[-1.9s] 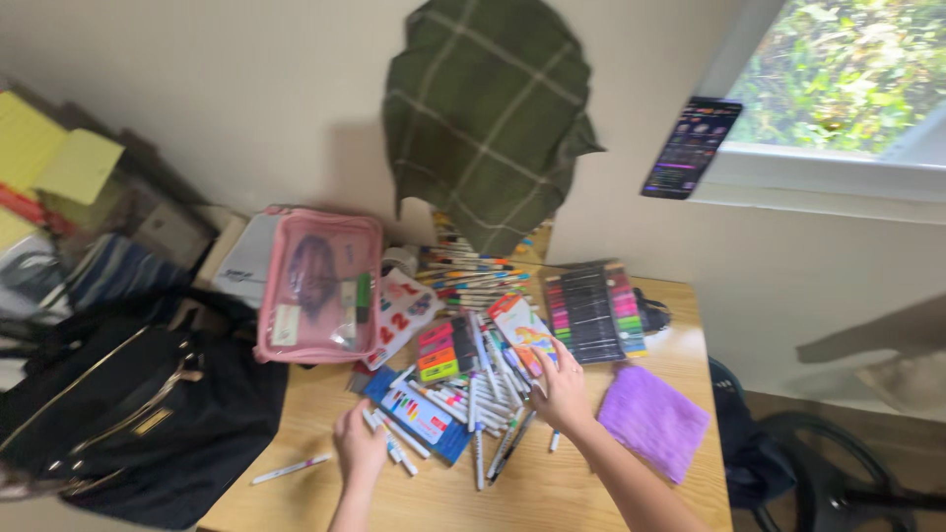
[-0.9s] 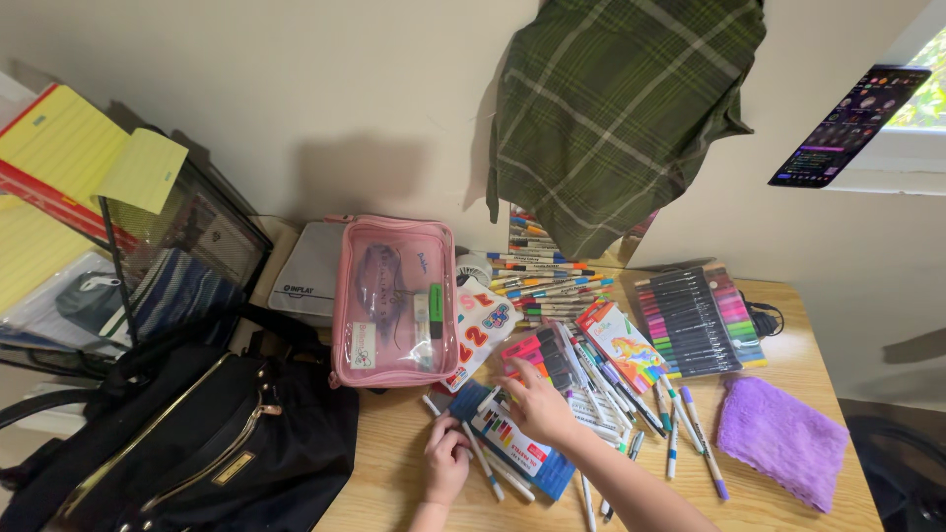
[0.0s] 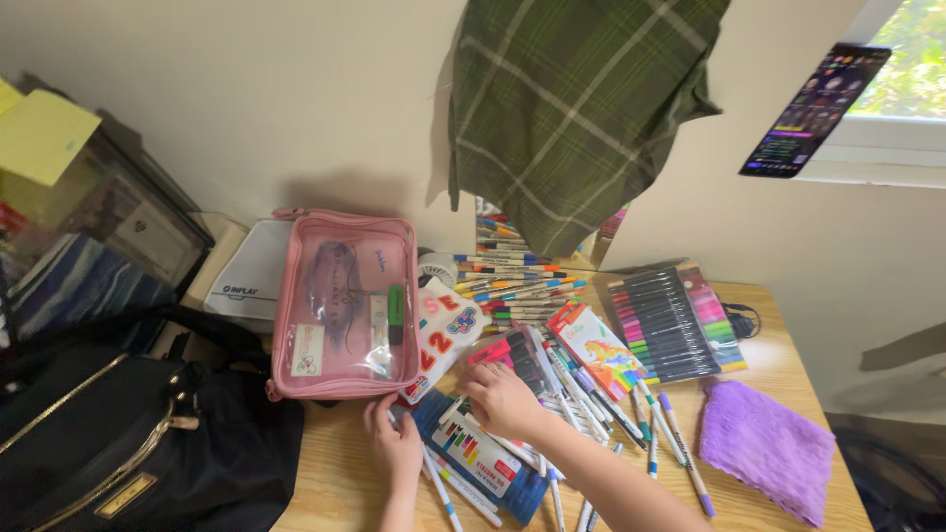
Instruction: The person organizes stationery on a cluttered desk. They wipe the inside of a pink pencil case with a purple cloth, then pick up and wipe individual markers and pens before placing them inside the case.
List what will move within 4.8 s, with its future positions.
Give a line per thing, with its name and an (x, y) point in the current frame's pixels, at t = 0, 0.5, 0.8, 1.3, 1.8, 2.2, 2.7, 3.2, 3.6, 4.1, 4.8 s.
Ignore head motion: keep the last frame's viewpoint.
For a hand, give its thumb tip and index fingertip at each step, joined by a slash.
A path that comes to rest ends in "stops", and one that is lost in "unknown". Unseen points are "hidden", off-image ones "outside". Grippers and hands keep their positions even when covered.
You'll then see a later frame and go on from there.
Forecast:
white marker with pink band: (395, 423) (418, 495) (421, 510) stops
small red clip: hidden hidden (410, 409) (407, 413) (404, 409) (403, 402) (395, 413) (472, 424) (590, 448) (836, 407) (770, 342)
left hand: (404, 416)/(393, 396) (406, 432)/(402, 419) (397, 432)/(393, 416) (383, 429)/(377, 423) (373, 436)/(371, 433) (373, 428)/(372, 429) (379, 427)/(376, 428) (447, 441)/(444, 439) (562, 464)/(555, 458) (739, 492)/(740, 473) (729, 504)/(741, 486)
right hand: (477, 405)/(460, 393) (422, 426)/(421, 414) (430, 416)/(424, 400) (425, 419)/(419, 405) (411, 428)/(413, 399) (409, 436)/(423, 383) (400, 437)/(402, 398) (466, 435)/(454, 389) (565, 442)/(567, 416) (812, 399)/(840, 380) (760, 344)/(781, 330)

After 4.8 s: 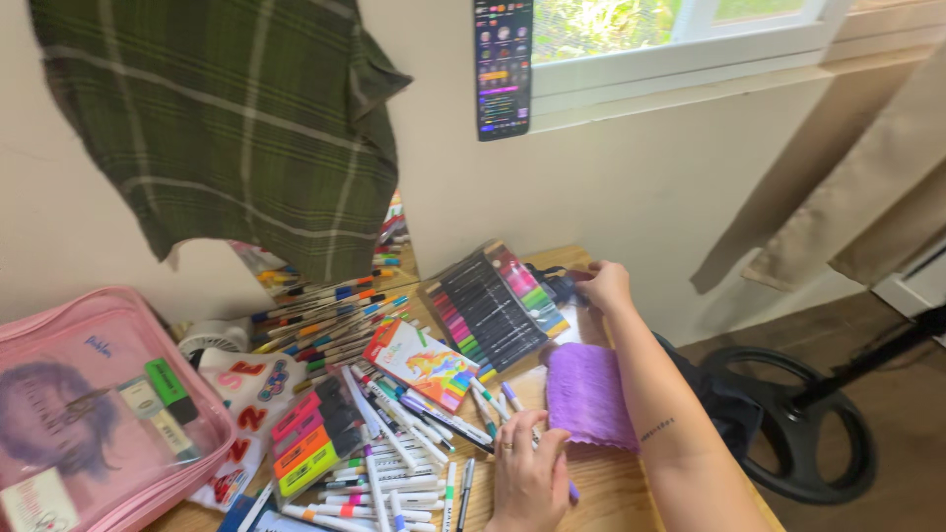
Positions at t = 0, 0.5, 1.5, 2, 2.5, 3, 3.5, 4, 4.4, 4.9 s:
pink pencil case with clear lid: (96, 421) (96, 421) (75, 434) (99, 413) (28, 455) (54, 480) (194, 473) (211, 479) (202, 473) (195, 469)
green highlighter and pen pack bunch: (163, 405) (163, 405) (163, 405) (163, 405) (163, 405) (259, 408) (319, 433) (327, 425) (328, 414) (304, 446)
left hand: (563, 458)/(564, 433) (561, 458)/(563, 439) outside outside/(22, 505) outside outside outside outside outside outside
right hand: (578, 285)/(591, 265) (574, 299)/(575, 272) outside outside outside outside/(175, 484) outside/(276, 454) (264, 521)/(276, 446) (282, 488)/(291, 423) outside/(272, 455)

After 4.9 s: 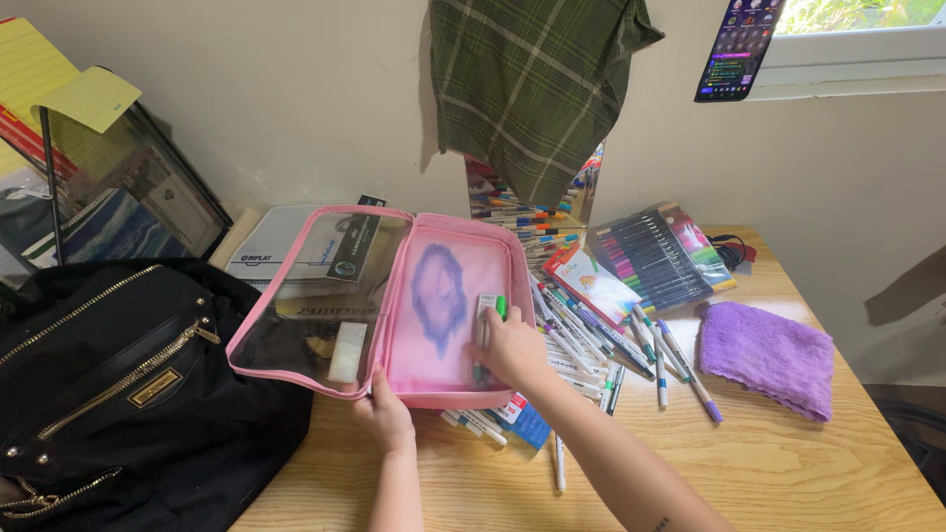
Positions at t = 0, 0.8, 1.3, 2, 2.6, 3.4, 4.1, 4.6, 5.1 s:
purple cloth: (766, 359) (766, 359) (766, 359) (786, 348) (842, 366) (794, 418) (776, 398) (769, 388) (877, 404)
pink pencil case with clear lid: (421, 310) (419, 306) (425, 301) (520, 283) (650, 323) (814, 448) (799, 411) (805, 409) (797, 405)
green highlighter and pen pack bunch: (489, 322) (559, 259) (566, 290) hidden hidden (549, 312) stops
left hand: (375, 366)/(382, 359) (374, 366)/(377, 357) (369, 369)/(372, 358) (450, 346)/(445, 321) (558, 340)/(558, 327) (711, 360)/(713, 360) (685, 354)/(692, 355) stops
right hand: (468, 352)/(490, 308) (556, 272)/(581, 235) (550, 314)/(556, 287) (736, 391)/(741, 347) (826, 358)/(822, 337) (740, 454)/(728, 418) (751, 437)/(746, 417) (744, 418)/(740, 409) (855, 427)/(841, 398)

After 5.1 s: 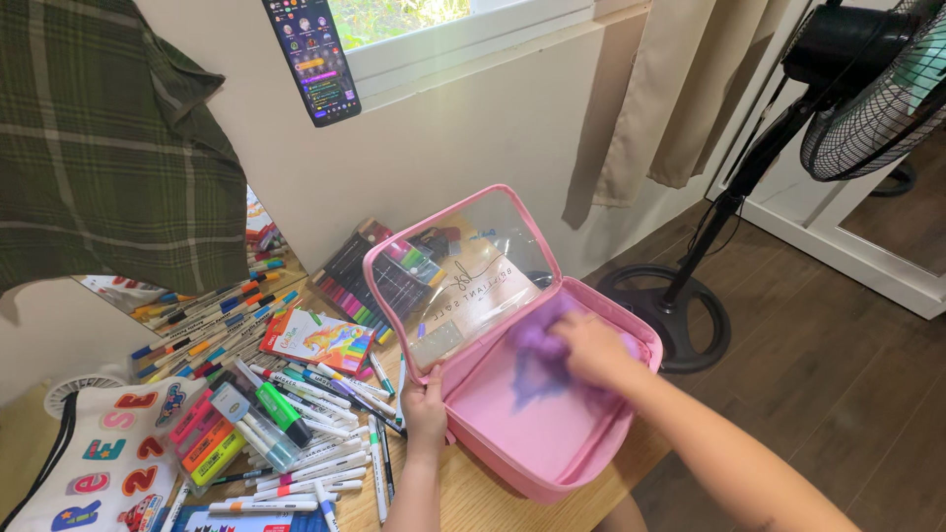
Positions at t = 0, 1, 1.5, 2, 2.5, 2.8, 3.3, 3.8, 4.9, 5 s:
purple cloth: (559, 340) (507, 253) (494, 235) (374, 278) (362, 309) (439, 286) (420, 320) (392, 349) (357, 286) (382, 273)
pink pencil case with clear lid: (529, 358) (532, 374) (527, 375) (533, 366) (537, 363) (532, 379) (528, 375) (523, 361) (540, 360) (540, 367)
left hand: (438, 371)/(442, 363) (439, 393)/(404, 332) (434, 398)/(397, 339) (436, 399)/(394, 340) (440, 391)/(404, 339) (439, 396)/(397, 338) (438, 397)/(399, 341) (426, 378)/(414, 349) (441, 395)/(406, 335) (441, 396)/(402, 336)
right hand: (564, 356)/(548, 338) (504, 282)/(496, 267) (492, 256)/(493, 232) (411, 304)/(385, 286) (395, 346)/(372, 331) (474, 320)/(449, 287) (461, 339)/(447, 320) (443, 389)/(411, 354) (408, 325)/(382, 304) (427, 318)/(401, 294)

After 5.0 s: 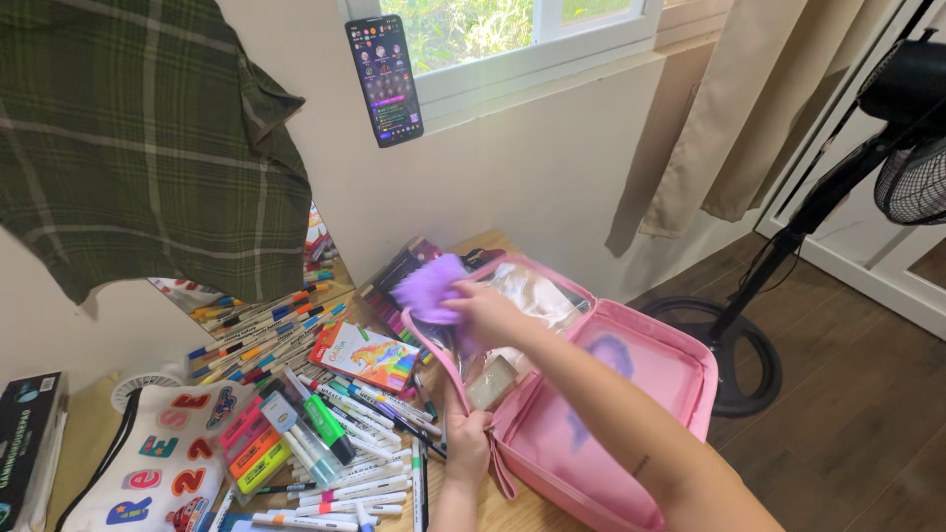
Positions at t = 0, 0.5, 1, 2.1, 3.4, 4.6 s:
purple cloth: (433, 290) (459, 377) (566, 314) (618, 280) (541, 299) (265, 531)
pink pencil case with clear lid: (588, 396) (567, 395) (548, 405) (572, 344) (560, 426) (590, 404)
left hand: (485, 418)/(449, 353) (477, 396)/(464, 361) (474, 394)/(449, 368) (525, 365)/(523, 349) (463, 404)/(411, 378) outside
right hand: (471, 336)/(447, 311) (521, 392)/(491, 381) (602, 366)/(580, 348) (621, 313)/(628, 279) (578, 334)/(555, 298) outside/(229, 523)

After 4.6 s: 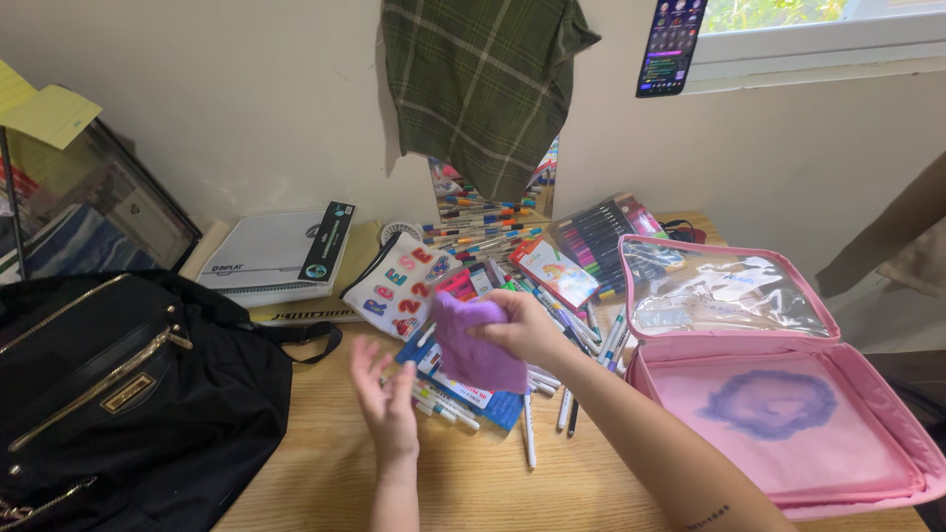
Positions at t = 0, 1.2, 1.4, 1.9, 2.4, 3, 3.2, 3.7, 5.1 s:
purple cloth: (479, 343) (551, 364) (550, 353) (416, 394) (358, 433) (333, 432) stops
blue oil pastel box: (461, 384) (461, 384) (461, 384) (461, 384) (461, 384) (461, 371) (453, 370) (446, 366) (522, 317)
left hand: (409, 363)/(366, 336) (522, 332)/(532, 329) (529, 345)/(520, 348) (383, 384)/(390, 343) (343, 381)/(322, 361) (438, 389)/(411, 357) (415, 385)/(396, 360) (417, 385)/(395, 361) (499, 377)/(466, 318)
right hand: (474, 336)/(473, 320) (577, 322)/(575, 277) (571, 372)/(564, 329) (523, 356)/(526, 328) (508, 400)/(513, 359) (511, 390)/(505, 359) (478, 384)/(477, 370) (480, 418)/(474, 376) (547, 360)/(540, 342)

